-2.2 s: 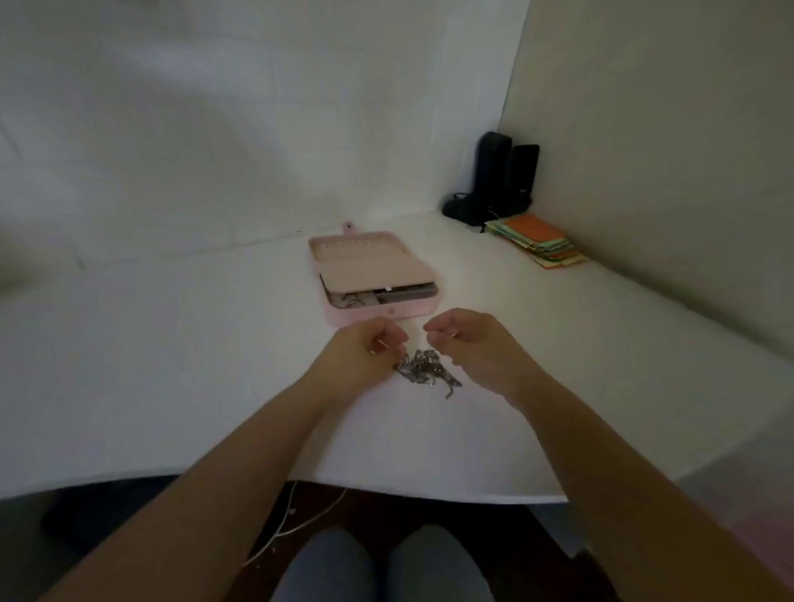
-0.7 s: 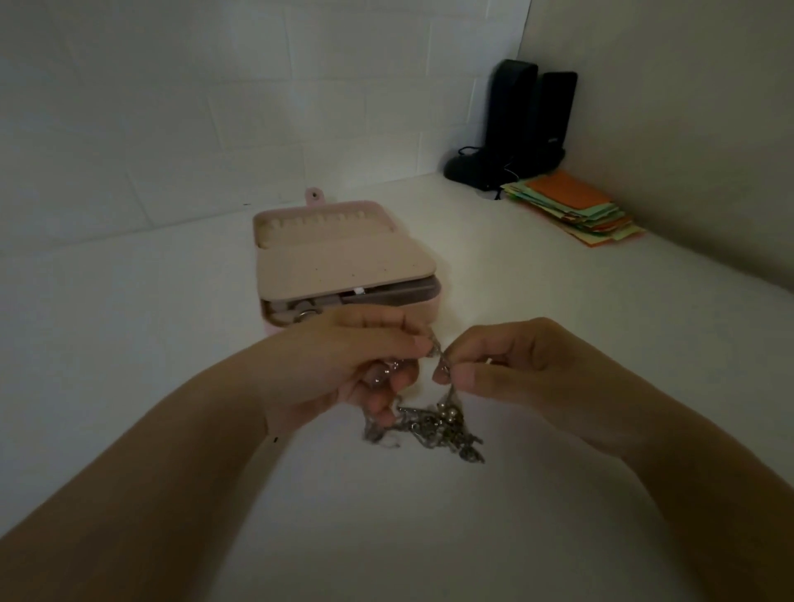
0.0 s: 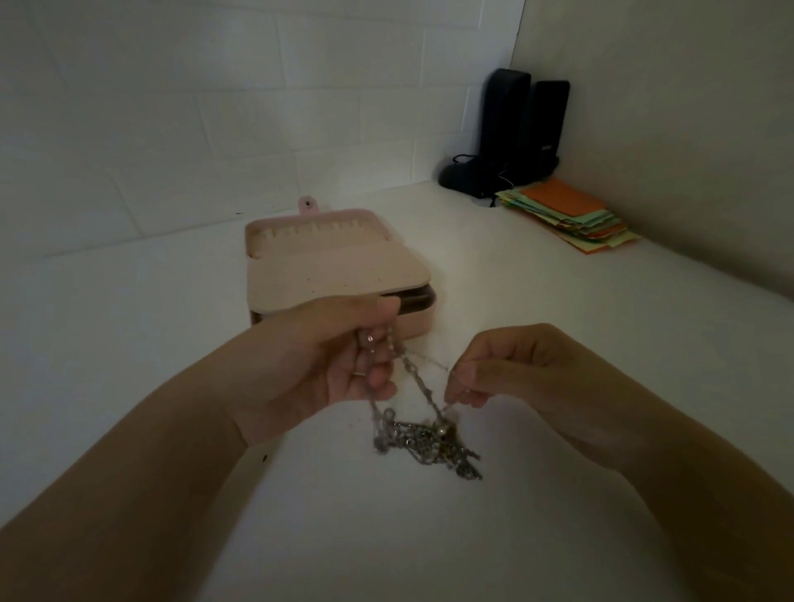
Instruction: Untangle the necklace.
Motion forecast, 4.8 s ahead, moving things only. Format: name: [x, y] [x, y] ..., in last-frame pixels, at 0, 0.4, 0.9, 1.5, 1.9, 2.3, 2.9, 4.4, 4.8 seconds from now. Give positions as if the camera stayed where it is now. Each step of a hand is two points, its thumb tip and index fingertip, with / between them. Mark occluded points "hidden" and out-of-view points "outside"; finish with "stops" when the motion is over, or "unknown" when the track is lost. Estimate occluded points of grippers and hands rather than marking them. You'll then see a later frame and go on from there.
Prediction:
tangled bunch of necklaces: [429, 439] [425, 438] [428, 439] [449, 451] [413, 420] [385, 398] [387, 402] [409, 417] [414, 427]
thin silver pendant necklace: hidden hidden hidden hidden hidden hidden hidden [490, 329] [516, 315]
left hand: [415, 320]/[398, 337] [443, 334]/[413, 373] [416, 354]/[428, 336] [475, 438]/[478, 409] [441, 377]/[440, 377] [408, 332]/[394, 370] [433, 326]/[399, 367] [417, 334]/[404, 357] [446, 394]/[451, 402]
right hand: [464, 378]/[451, 399] [520, 308]/[511, 342] [472, 333]/[462, 345] [510, 301]/[475, 280] [452, 377]/[442, 280] [464, 364]/[437, 315] [437, 401]/[435, 396] [569, 280]/[526, 268] [594, 248]/[565, 212]

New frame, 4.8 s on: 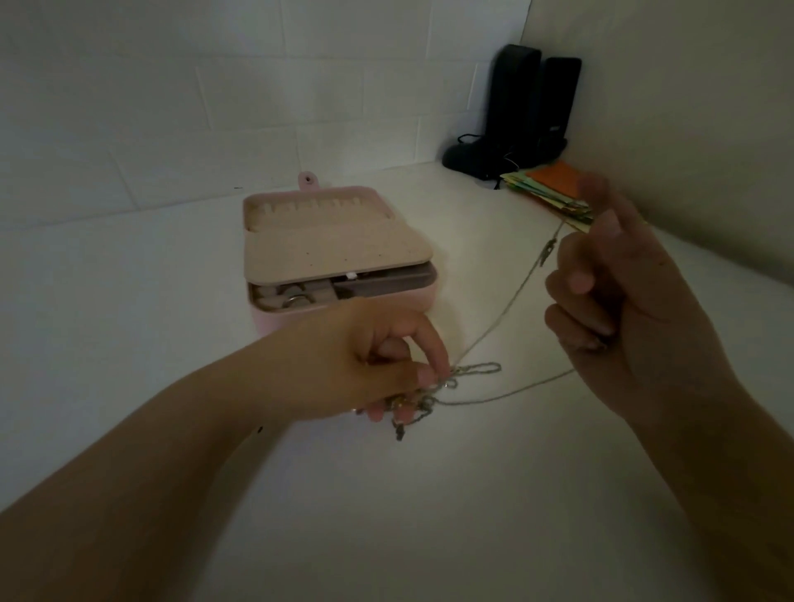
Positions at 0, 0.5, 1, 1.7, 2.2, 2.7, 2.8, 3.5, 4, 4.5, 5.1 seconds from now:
tangled bunch of necklaces: [412, 402] [407, 425] [403, 408] [403, 408] [403, 408] [403, 408] [403, 408] [405, 414] [405, 393] [399, 396] [405, 405]
thin silver pendant necklace: [521, 288] [503, 281] [471, 249] [474, 296] [469, 283] [452, 323] [452, 329] [446, 334] stops
left hand: [445, 370]/[451, 377] [470, 379]/[472, 353] [429, 276]/[451, 301] [463, 329]/[478, 346] [391, 283]/[397, 289] [372, 323]/[391, 317] [379, 324]/[389, 324] [436, 381]/[436, 364] [437, 328]/[453, 341] [422, 320]/[433, 344] [415, 296]/[426, 320]
right hand: [605, 218]/[576, 180] [563, 233]/[514, 209] [545, 238]/[499, 268] [479, 280]/[472, 274] [573, 253]/[559, 249] [527, 301]/[517, 299] [525, 308]/[516, 305] [433, 385]/[431, 362] [460, 325]/[456, 328] [567, 249]/[558, 228] [459, 355]/[447, 373]

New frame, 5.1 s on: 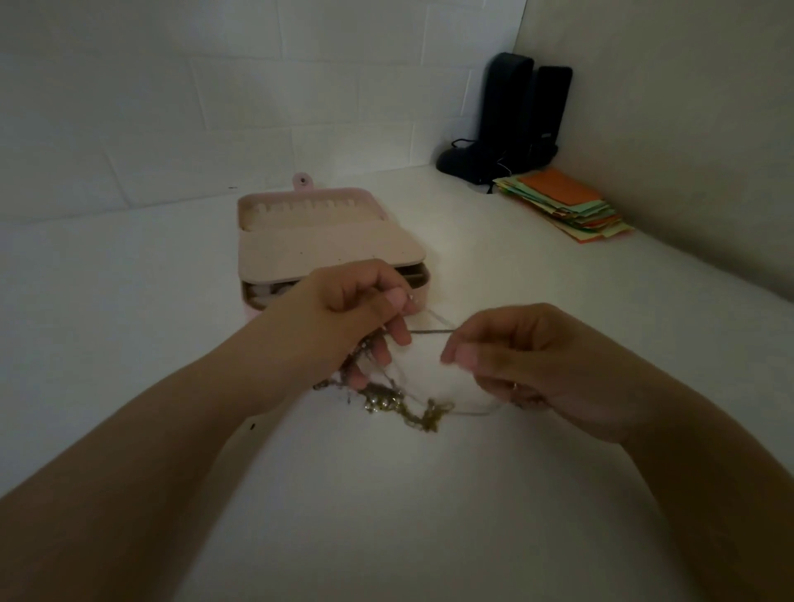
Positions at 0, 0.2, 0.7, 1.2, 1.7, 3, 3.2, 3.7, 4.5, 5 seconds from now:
tangled bunch of necklaces: [397, 401] [395, 390] [414, 411] [417, 396] [409, 395] [406, 396] [427, 410] [431, 407] [466, 422] [471, 411]
gold necklace with pearls: hidden hidden hidden hidden hidden [407, 407] [423, 436] [437, 429] [469, 437] [472, 418]
left hand: [408, 295]/[418, 319] [433, 316]/[426, 345] [445, 431]/[434, 417] [442, 347]/[432, 385] [437, 356]/[435, 346] [393, 279]/[379, 320] [389, 251]/[402, 297] [413, 287]/[404, 312] [494, 406]/[504, 390] [470, 376]/[487, 368]
right hand: [450, 353]/[439, 371] [519, 282]/[477, 285] [566, 242]/[535, 218] [570, 271]/[514, 211] [568, 245]/[532, 228] [445, 395]/[468, 211] [450, 400]/[464, 212] [466, 391]/[482, 201] [457, 325]/[470, 226] [493, 257]/[504, 192]

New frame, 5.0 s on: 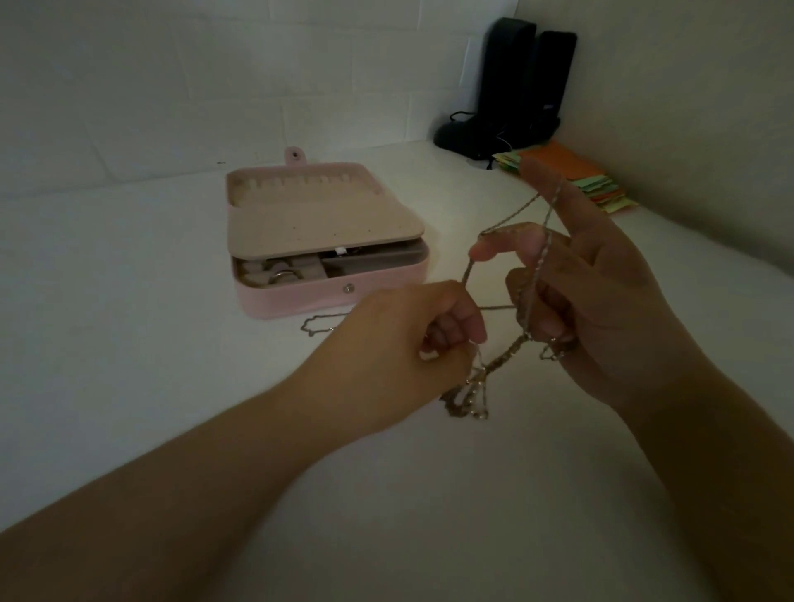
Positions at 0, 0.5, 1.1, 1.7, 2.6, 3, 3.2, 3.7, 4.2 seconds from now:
tangled bunch of necklaces: [474, 387] [464, 367] [449, 345] [447, 360] [445, 362] [452, 359] [455, 367] [451, 366] [444, 369]
gold necklace with pearls: [474, 395] [457, 364] [396, 326] [437, 311] [480, 284] [503, 284] [500, 282] [504, 307] [442, 334]
left hand: [471, 352]/[489, 344] [475, 336]/[487, 333] [439, 275]/[444, 281] [426, 324]/[457, 283] [416, 321]/[440, 303] [429, 349]/[463, 346] [467, 352]/[476, 350] [444, 334]/[461, 355] [419, 318]/[430, 348]
right hand: [497, 225]/[508, 159] [485, 238]/[494, 177] [477, 307]/[429, 295] [478, 293]/[474, 315] [491, 251]/[472, 250] [541, 237]/[522, 236] [530, 262]/[516, 240] [512, 298]/[511, 275] [444, 339]/[442, 323]

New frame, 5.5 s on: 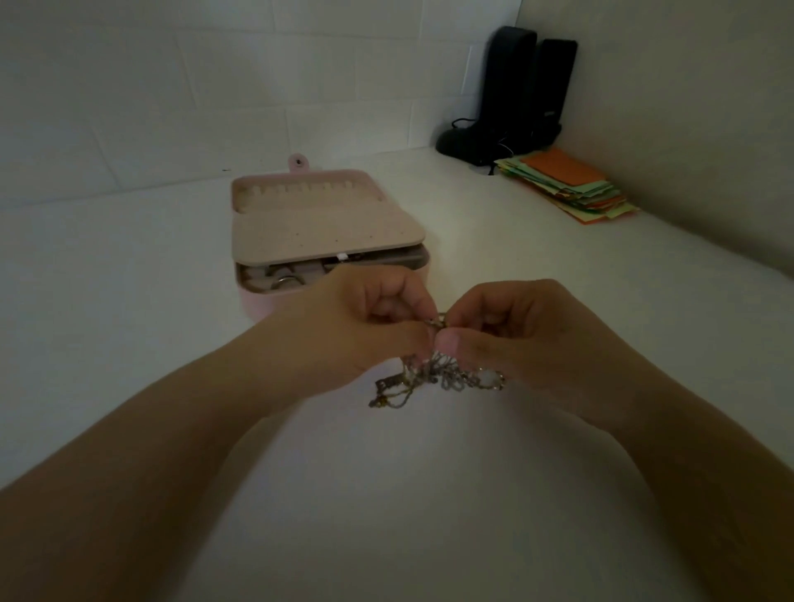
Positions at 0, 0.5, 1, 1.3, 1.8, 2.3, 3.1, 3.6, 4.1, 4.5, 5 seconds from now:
tangled bunch of necklaces: [437, 371] [435, 371] [434, 372] [432, 372] [433, 362] [435, 355] [437, 364] [418, 363] [383, 370] stops
gold necklace with pearls: [447, 348] [445, 349] [446, 352] [449, 355] [463, 347] [507, 302] [470, 311] [449, 305] [432, 327] [426, 328] [445, 323]
left hand: [455, 337]/[450, 335] [444, 328]/[444, 332] [446, 329]/[446, 330] [451, 333]/[444, 328] [430, 281]/[418, 289] [415, 319]/[386, 336] [453, 321]/[435, 333] [417, 303]/[415, 308] [419, 293]/[435, 311] [412, 288]/[427, 304] [420, 286]/[430, 303]
right hand: [438, 341]/[433, 345] [436, 335]/[435, 335] [431, 341]/[432, 344] [435, 342]/[433, 339] [460, 320]/[466, 336] [550, 263]/[542, 273] [537, 296]/[519, 292] [513, 279]/[540, 291] [434, 337]/[416, 335] [439, 312]/[427, 303] [433, 327]/[436, 331]

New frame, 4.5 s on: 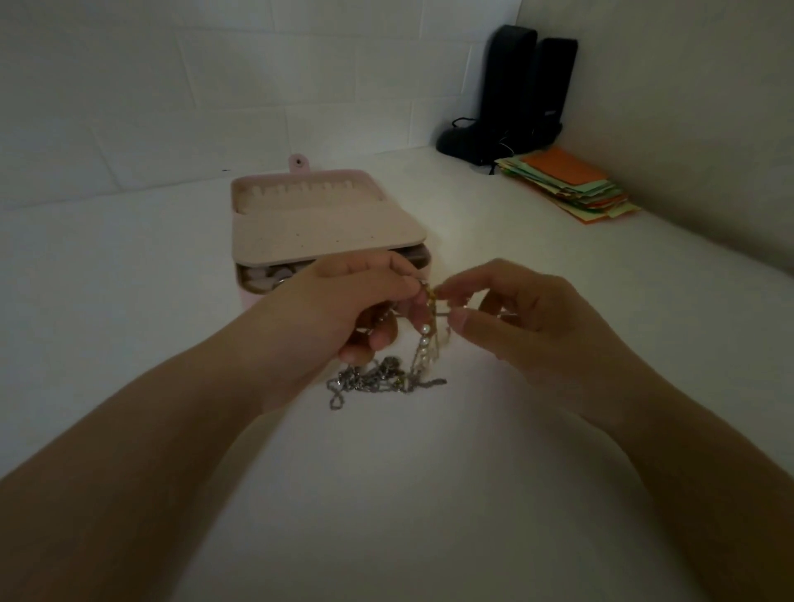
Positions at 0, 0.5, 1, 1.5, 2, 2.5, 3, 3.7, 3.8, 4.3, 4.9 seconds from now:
tangled bunch of necklaces: [382, 375] [380, 373] [376, 371] [376, 371] [374, 367] [369, 366] [365, 368] [379, 353] [377, 374] [393, 462] [382, 418]
gold necklace with pearls: [428, 329] [447, 324] [484, 273] [478, 266] [494, 265] [482, 347] [489, 327] [551, 324] [550, 320] [500, 352] [464, 370]
left hand: [414, 288]/[429, 305] [422, 287]/[432, 304] [388, 295]/[397, 336] [362, 251]/[345, 274] [363, 241]/[341, 273] [396, 253]/[368, 284] [401, 273]/[405, 306] [426, 389]/[408, 370] [431, 407]/[419, 397] [480, 449]/[468, 430] [475, 326]/[461, 293]
right hand: [441, 313]/[429, 304] [435, 328]/[438, 332] [555, 243]/[560, 267] [528, 253]/[500, 256] [552, 229]/[540, 228] [469, 314]/[441, 336] [473, 299]/[484, 335] [503, 283]/[508, 311] [522, 276]/[514, 307] [484, 297]/[465, 281] [435, 335]/[428, 306]

